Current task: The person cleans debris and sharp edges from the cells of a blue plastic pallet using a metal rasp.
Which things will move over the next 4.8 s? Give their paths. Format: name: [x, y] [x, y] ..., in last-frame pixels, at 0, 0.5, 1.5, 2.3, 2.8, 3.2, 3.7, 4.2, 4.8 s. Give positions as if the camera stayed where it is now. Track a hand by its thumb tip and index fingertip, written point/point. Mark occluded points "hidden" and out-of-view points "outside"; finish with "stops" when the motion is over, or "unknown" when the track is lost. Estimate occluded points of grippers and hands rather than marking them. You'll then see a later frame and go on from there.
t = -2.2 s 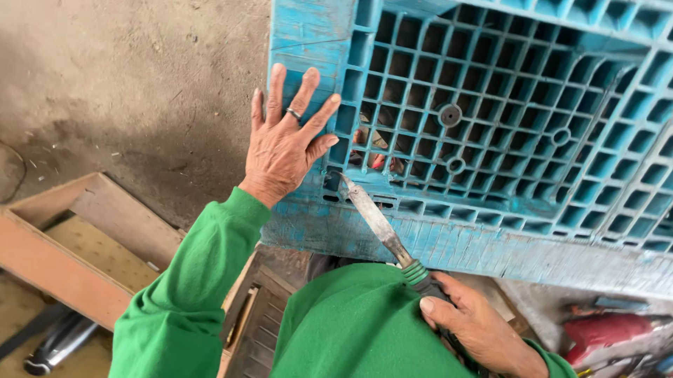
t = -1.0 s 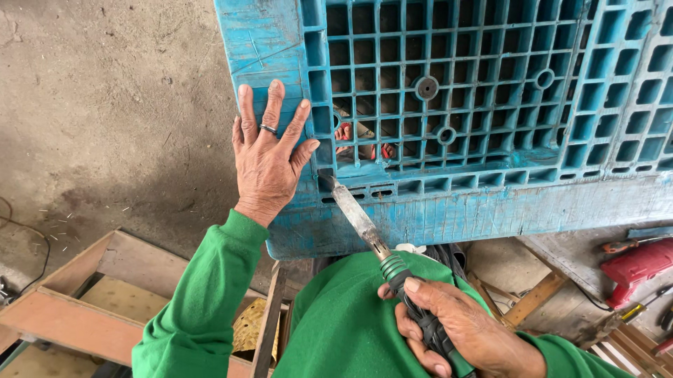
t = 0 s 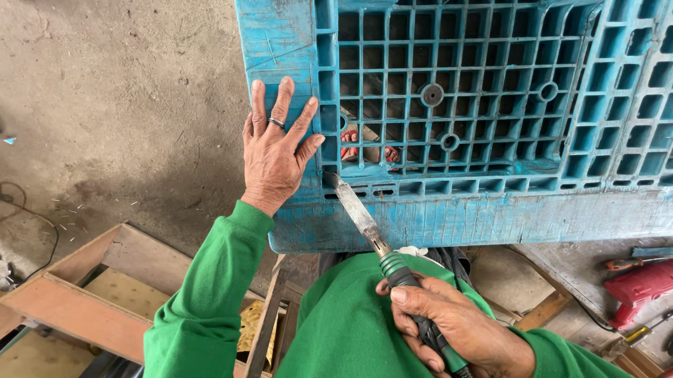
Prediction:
metal rasp-like blade tool with green and black handle: [384, 250] [387, 245] [431, 242] [424, 238] [420, 238] [444, 241] [423, 201] [403, 179] [433, 188]
left hand: [323, 138]/[317, 103] [322, 136]/[315, 103] [320, 139]/[315, 110] [326, 139]/[321, 109] [320, 138]/[315, 108] [321, 138]/[317, 109] [322, 137]/[317, 105] [321, 138]/[315, 107] [287, 134]/[270, 107]
right hand: [401, 288]/[381, 296] [407, 281]/[387, 299] [459, 276]/[443, 249] [453, 264]/[449, 275] [448, 261]/[440, 270] [471, 284]/[464, 236] [508, 227]/[448, 200] [501, 195]/[430, 177] [542, 221]/[470, 179]

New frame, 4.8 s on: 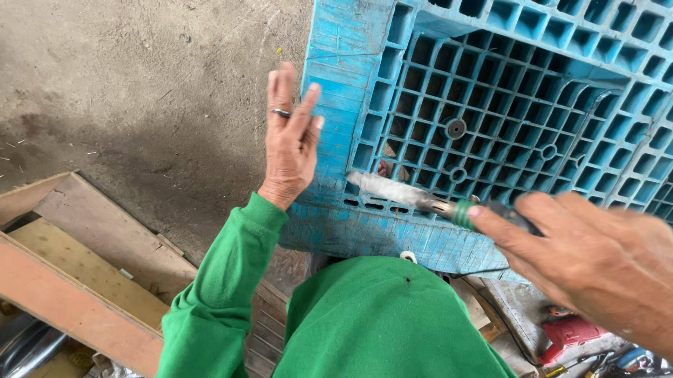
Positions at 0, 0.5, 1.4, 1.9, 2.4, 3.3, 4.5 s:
metal rasp-like blade tool with green and black handle: [446, 209] [413, 238] [398, 243] [427, 157] [445, 121] [441, 125] [459, 74]
left hand: [321, 118]/[322, 85] [304, 126]/[295, 89] [283, 127]/[261, 92] [306, 61]/[270, 33] [291, 42]/[278, 24] [288, 40]/[268, 16] outside
right hand: [533, 261]/[484, 209] [443, 266]/[428, 246] [422, 268]/[410, 249] [452, 191]/[445, 164] [467, 148]/[463, 116] [471, 139]/[456, 123] [475, 103]/[476, 69]

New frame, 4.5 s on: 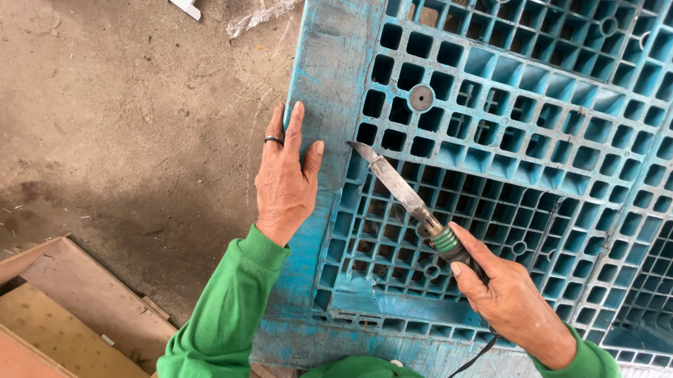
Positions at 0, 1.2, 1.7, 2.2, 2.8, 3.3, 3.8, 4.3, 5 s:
metal rasp-like blade tool with green and black handle: [435, 229] [436, 228] [434, 234] [425, 240] [415, 246] [401, 244] [416, 233] [551, 313] [548, 294]
right hand: [450, 267]/[452, 221] [455, 260]/[447, 221] [448, 282]/[455, 229] [434, 295]/[437, 242] [421, 312]/[437, 261] [419, 279]/[416, 248] [427, 282]/[411, 254] [515, 342]/[543, 319] [545, 327]/[563, 307]

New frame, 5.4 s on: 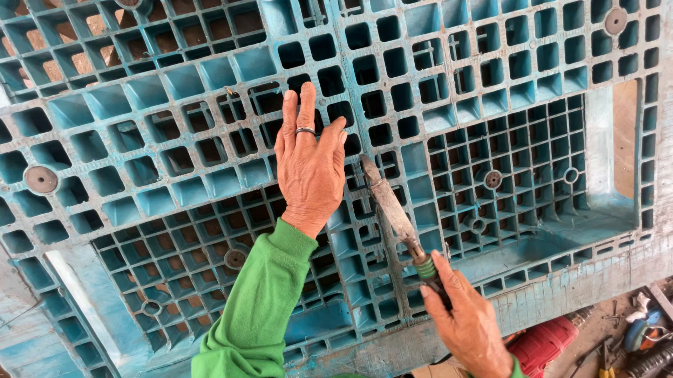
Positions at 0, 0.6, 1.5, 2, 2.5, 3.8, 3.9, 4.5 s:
metal rasp-like blade tool with green and black handle: [420, 255] [442, 239] [454, 234] [464, 225] [449, 236] [489, 183] [496, 183] [485, 177]
right hand: [426, 290]/[438, 252] [456, 273]/[459, 227] [470, 265]/[473, 221] [487, 264]/[480, 205] [471, 286]/[461, 263] [524, 213]/[504, 165] [534, 214]/[514, 168] [528, 210]/[504, 162]

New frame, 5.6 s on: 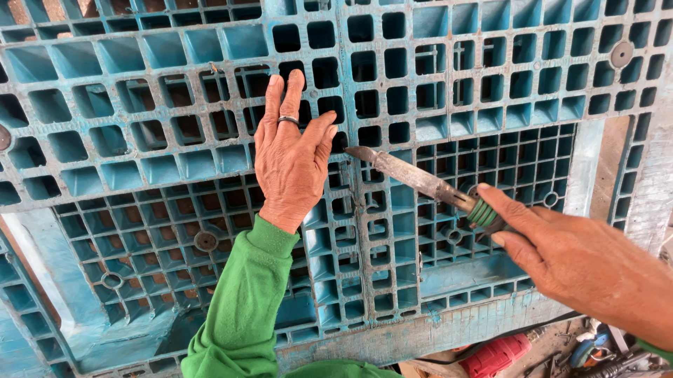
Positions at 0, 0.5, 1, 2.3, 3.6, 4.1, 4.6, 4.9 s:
metal rasp-like blade tool with green and black handle: [468, 205] [458, 224] [467, 216] [429, 293] [429, 283] [426, 287] [420, 289] [420, 290]
left hand: [336, 129]/[333, 120] [333, 127]/[331, 117] [332, 128]/[329, 116] [360, 231]/[344, 211] stops
right hand: [493, 241]/[483, 186] [478, 260]/[471, 219] [493, 275]/[490, 221] [459, 334]/[447, 296] [465, 307]/[436, 292] [462, 312]/[442, 303] [458, 314]/[437, 302] [457, 319]/[434, 304]

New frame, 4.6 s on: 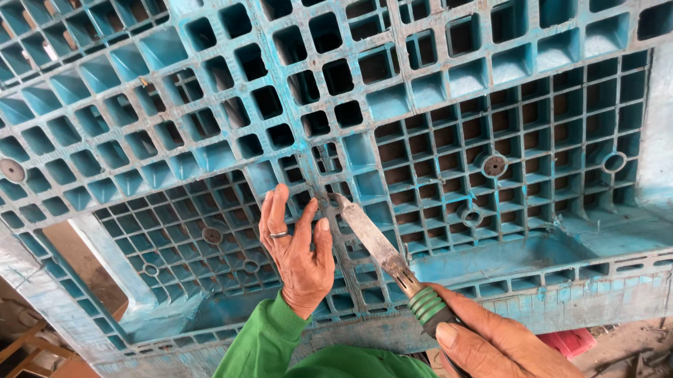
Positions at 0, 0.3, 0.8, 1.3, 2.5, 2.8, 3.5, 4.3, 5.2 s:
metal rasp-like blade tool with green and black handle: [413, 289] [413, 290] [440, 234] [428, 218] [435, 209] [457, 221] [456, 257] [462, 246] [456, 258]
left hand: [325, 223]/[314, 202] [325, 223]/[314, 201] [325, 222]/[316, 201] [325, 219]/[316, 198] [329, 217]/[320, 195] [322, 215]/[312, 195] [311, 209]/[302, 197] [291, 191]/[288, 179] [297, 180]/[301, 186]
right hand: [451, 327]/[438, 305] [448, 333]/[434, 307] [496, 292]/[459, 218] [500, 279]/[461, 218] [516, 280]/[464, 219] [523, 268]/[494, 201] [492, 296]/[478, 260] [495, 291]/[478, 241] [480, 300]/[473, 255]

